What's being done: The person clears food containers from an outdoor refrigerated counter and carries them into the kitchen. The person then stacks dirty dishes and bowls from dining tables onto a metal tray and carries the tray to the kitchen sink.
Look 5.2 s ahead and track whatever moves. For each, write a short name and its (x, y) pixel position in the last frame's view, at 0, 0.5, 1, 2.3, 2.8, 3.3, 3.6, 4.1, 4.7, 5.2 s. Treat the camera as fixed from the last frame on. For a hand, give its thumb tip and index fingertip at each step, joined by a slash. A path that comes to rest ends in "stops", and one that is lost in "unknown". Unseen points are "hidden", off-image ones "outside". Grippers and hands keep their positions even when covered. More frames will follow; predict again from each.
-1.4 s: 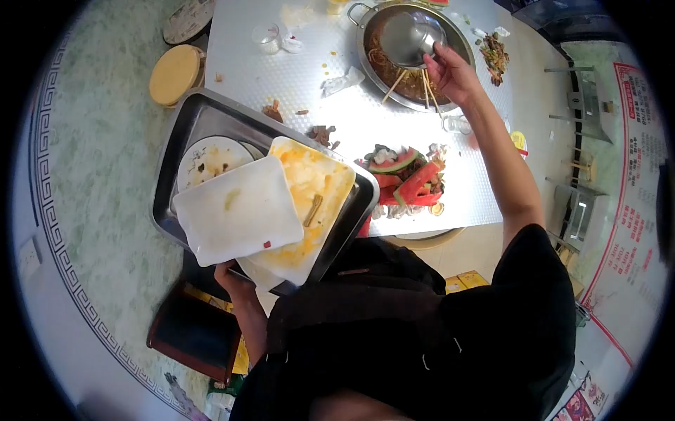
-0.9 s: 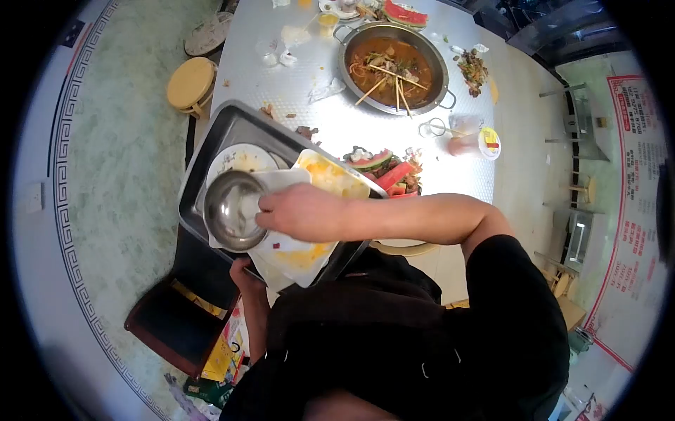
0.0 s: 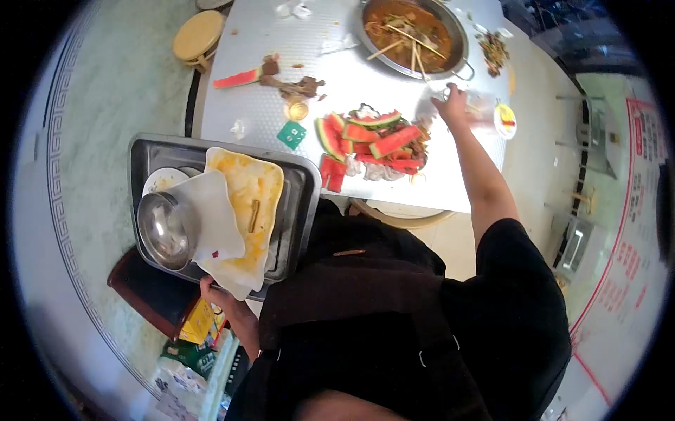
metal tray with stacked dirty plates: (225, 216) (209, 220) (192, 216) (329, 211) (297, 376) (302, 401) (287, 412) outside outside outside
small steel bowl: (167, 230) (158, 239) (146, 234) hidden (283, 388) (297, 409) (290, 419) outside outside outside
small clear drinking glass: (438, 94) (316, 39) hidden (455, 169) (341, 316) (260, 417) outside outside outside outside
pair of clear drinking glasses: (292, 9) (292, 9) (297, 34) (428, 142) (311, 306) (249, 418) outside outside outside outside
left hand: (211, 276)/(212, 261) (196, 278)/(199, 265) (182, 263)/(187, 252) (264, 305)/(269, 307) (334, 390)/(329, 386) (331, 406)/(327, 403) (311, 414)/(308, 412) outside/(302, 420) outside outside
right hand: (435, 102)/(451, 86) (313, 43)/(308, 7) (293, 30)/(302, 20) (448, 165)/(449, 150) (338, 303)/(326, 299) (256, 415)/(249, 416) outside outside outside outside

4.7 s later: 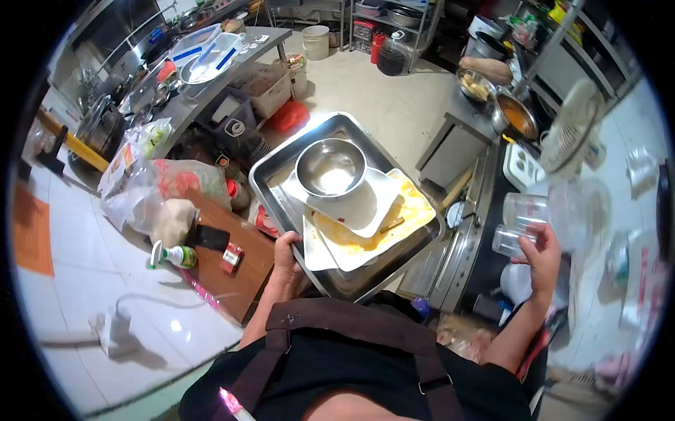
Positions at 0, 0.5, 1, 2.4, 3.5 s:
metal tray with stacked dirty plates: (346, 208) (337, 99) (337, 52) (303, 17) outside
small steel bowl: (330, 168) (324, 75) (323, 41) (284, 16) outside
small clear drinking glass: (512, 242) (444, 82) (360, 11) (267, 20) hidden
pair of clear drinking glasses: (524, 210) (437, 63) (355, 2) (260, 18) hidden
left hand: (299, 237)/(305, 232) (304, 121)/(307, 120) (320, 67)/(322, 66) (297, 20)/(298, 23) outside
right hand: (524, 239)/(529, 227) (446, 75)/(450, 74) (360, 12)/(362, 9) outside (319, 13)/(321, 15)

